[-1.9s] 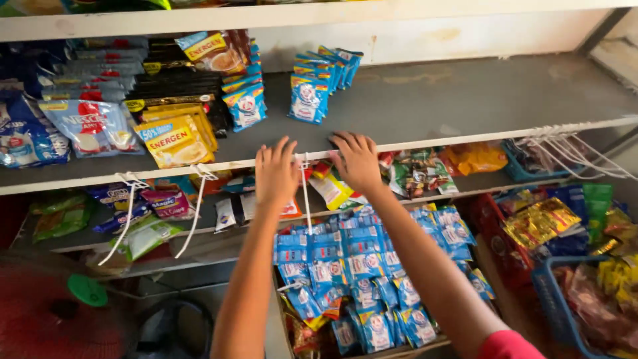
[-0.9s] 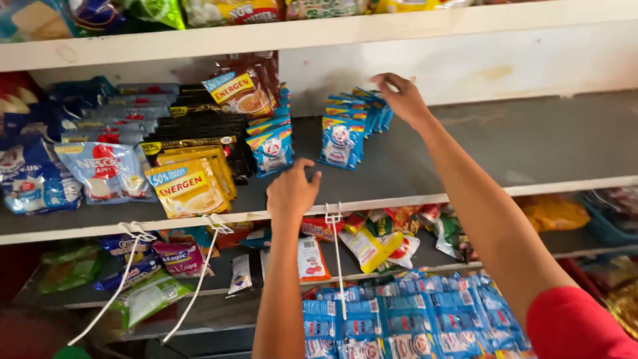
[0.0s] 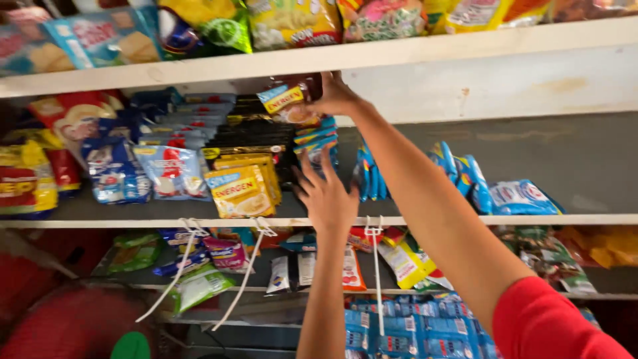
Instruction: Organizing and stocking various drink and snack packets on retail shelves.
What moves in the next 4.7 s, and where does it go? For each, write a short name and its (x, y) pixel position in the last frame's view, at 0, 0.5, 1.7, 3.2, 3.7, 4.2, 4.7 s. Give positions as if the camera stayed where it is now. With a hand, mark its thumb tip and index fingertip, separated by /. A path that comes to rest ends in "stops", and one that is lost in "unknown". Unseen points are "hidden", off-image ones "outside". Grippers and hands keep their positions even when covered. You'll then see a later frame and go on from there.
brown Energen sachet strip: (291, 102) (301, 102) (396, 136) (500, 309) (470, 351) outside outside
blue Bear Brand sachet strip: (317, 142) (314, 146) (353, 153) hidden hidden hidden (372, 170)
left hand: (352, 182)/(321, 147) (348, 181)/(315, 143) (353, 187)/(345, 165) (502, 356)/(482, 354) outside outside (432, 326)/(399, 310)
right hand: (299, 115)/(317, 61) (307, 105)/(343, 74) (397, 160)/(398, 165) outside outside/(506, 341) (517, 357)/(516, 337) (478, 255)/(467, 230)

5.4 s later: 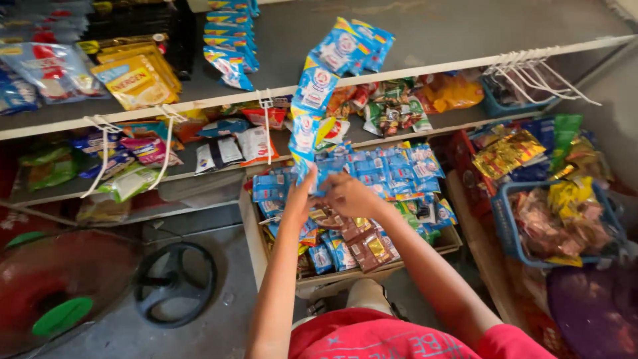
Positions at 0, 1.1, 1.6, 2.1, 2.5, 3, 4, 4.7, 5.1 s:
blue Bear Brand sachet strip: (324, 85) (323, 142) (320, 164) (310, 219) (300, 239) stops
blue Bear Brand sachet strip: (231, 42) (231, 42) (231, 42) (231, 42) (231, 42) (231, 42) (231, 88) (246, 131) (213, 129)
left hand: (307, 167)/(313, 167) (311, 230)/(291, 210) (322, 190)/(298, 172) (297, 219)/(287, 216) (243, 182)/(227, 170) (254, 130)/(236, 91) (227, 102)/(238, 96) (262, 82)/(257, 62) (192, 33)/outside
right hand: (330, 202)/(326, 201) (318, 178)/(325, 172) (318, 222)/(325, 224) (313, 246)/(313, 242) (321, 154)/(318, 158) (243, 83)/(220, 66) (266, 124)/(242, 86) (277, 107)/(254, 59) (273, 155)/(235, 123)

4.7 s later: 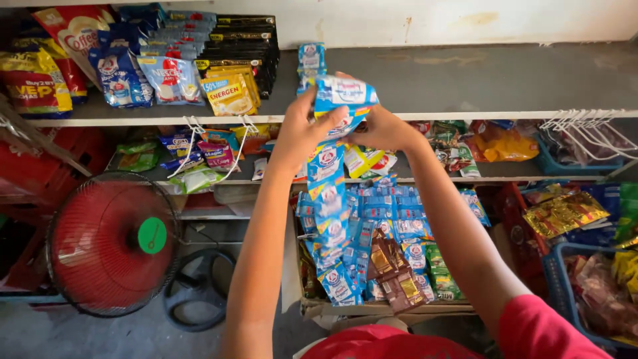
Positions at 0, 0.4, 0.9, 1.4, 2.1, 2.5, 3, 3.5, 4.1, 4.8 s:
blue Bear Brand sachet strip: (329, 150) (308, 141) (297, 157) (304, 208) (400, 184) (388, 203) (379, 213) (384, 210) stops
yellow Energen sachet strip: (230, 92) (230, 92) (230, 92) (230, 92) (230, 92) (230, 92) (230, 92) (230, 92) (207, 82) (216, 81)
left hand: (345, 111)/(343, 94) (306, 65)/(289, 33) (267, 51)/(262, 28) (205, 174)/(232, 160) (340, 193)/(326, 188) (362, 233)/(339, 201) (359, 241)/(335, 211) (317, 202)/(314, 178) (233, 150)/(221, 122) (237, 155)/(224, 122)
right hand: (348, 135)/(336, 92) (338, 177)/(306, 145) (304, 238)/(291, 216) (375, 212)/(377, 191) (470, 203)/(462, 175) (387, 222)/(396, 193) (382, 235)/(390, 205) (311, 203)/(308, 180) (216, 99)/(212, 69) (223, 96)/(232, 81)

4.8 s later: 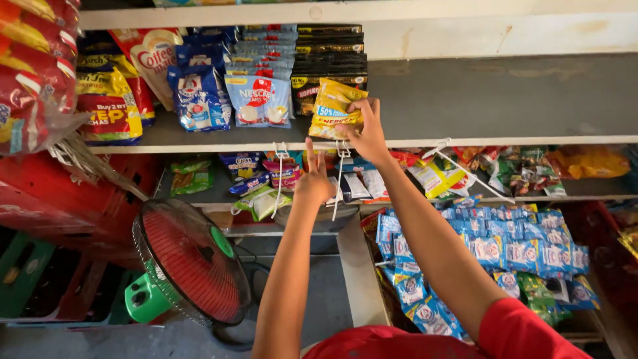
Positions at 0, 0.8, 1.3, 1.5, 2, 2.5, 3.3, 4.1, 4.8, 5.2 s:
yellow Energen sachet strip: (336, 110) (428, 144) (469, 219) (491, 231) (521, 238) (526, 213) (478, 211) (476, 208) (493, 227) (493, 227)
left hand: (335, 184)/(319, 149) (375, 147)/(390, 136) (406, 217)/(428, 213) (405, 238)/(413, 230) (411, 240)/(403, 245) (394, 214)/(387, 212) (471, 264)/(453, 220) (468, 254)/(453, 216) (452, 214)/(459, 195) (381, 135)/(384, 120)
right hand: (338, 125)/(351, 109) (469, 146)/(457, 129) (509, 217)/(508, 213) (549, 228)/(551, 231) (626, 230)/(634, 237) outside (473, 263)/(476, 214) (473, 260)/(477, 210) (446, 231)/(429, 214) (407, 132)/(400, 117)

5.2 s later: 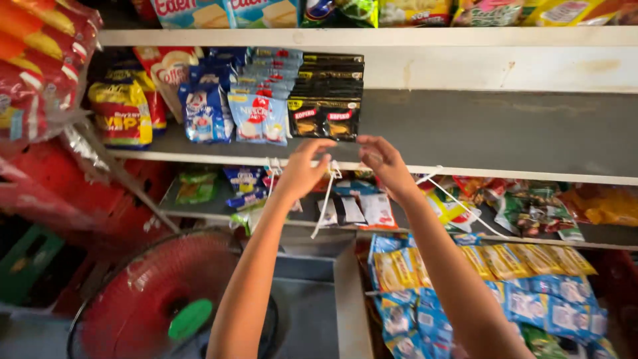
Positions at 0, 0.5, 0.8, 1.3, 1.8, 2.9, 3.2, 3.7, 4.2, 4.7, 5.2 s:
black Kopiko sachet strip: (325, 110) (320, 104) (321, 106) (325, 116) (328, 130) (327, 130) (329, 126) (333, 130) (366, 137) (510, 164) (513, 244)
black Kopiko sachet strip: (332, 72) (332, 72) (332, 72) (337, 74) (343, 85) (385, 86) (397, 90) (398, 100) stops
light blue Nescafe sachet strip: (262, 102) (249, 89) (251, 89) (251, 89) (253, 94) (282, 92) (291, 91) (287, 112) stops
left hand: (330, 158)/(333, 144) (284, 114)/(272, 66) (293, 106)/(274, 64) (285, 93)/(275, 68) (280, 94)/(275, 74) (280, 86)/(287, 92) (288, 89)/(297, 95) (295, 124)/(299, 117) (328, 152)/(343, 145) (383, 152)/(399, 137) (388, 215)/(378, 203)
right hand: (360, 157)/(357, 142) (334, 115)/(379, 80) (386, 77)/(381, 77) (384, 51)/(363, 71) (316, 48)/(318, 42) (330, 94)/(320, 89) (346, 102)/(347, 101) (357, 121)/(365, 107) (392, 142)/(400, 126) (582, 149)/(594, 154) (631, 249)/outside

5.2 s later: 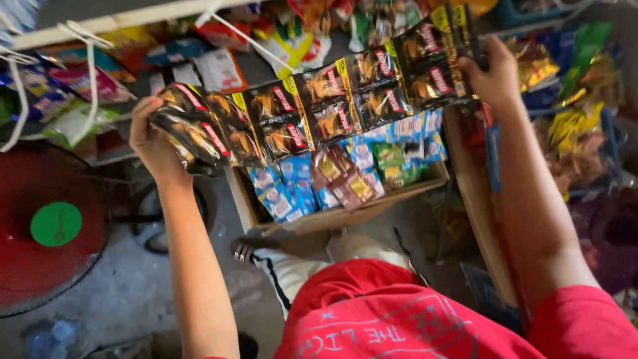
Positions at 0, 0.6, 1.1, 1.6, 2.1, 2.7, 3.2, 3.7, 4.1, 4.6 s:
black Kopiko sachet strip: (319, 105) (330, 116) (314, 118) (316, 120) (312, 116) (304, 133) stops
white wire hook: (244, 40) (244, 40) (244, 40) (244, 40) (244, 40) (244, 40) (220, 38) (40, 74) outside outside
left hand: (181, 114)/(160, 103) (229, 117)/(226, 105) (316, 154)/(299, 119) (318, 177)/(302, 139) (318, 175)/(301, 133) (226, 125)/(215, 119) (108, 129)/(107, 114) (10, 136)/(24, 121) (40, 142)/(44, 128) (76, 143)/(80, 132)
right hand: (460, 61)/(476, 52) (424, 64)/(430, 53) (335, 140)/(337, 109) (333, 140)/(332, 107) (332, 136)/(330, 101) (298, 79)/(311, 38) (257, 47)/(248, 46) (72, 70)/(89, 76) outside/(19, 126) outside/(7, 127)

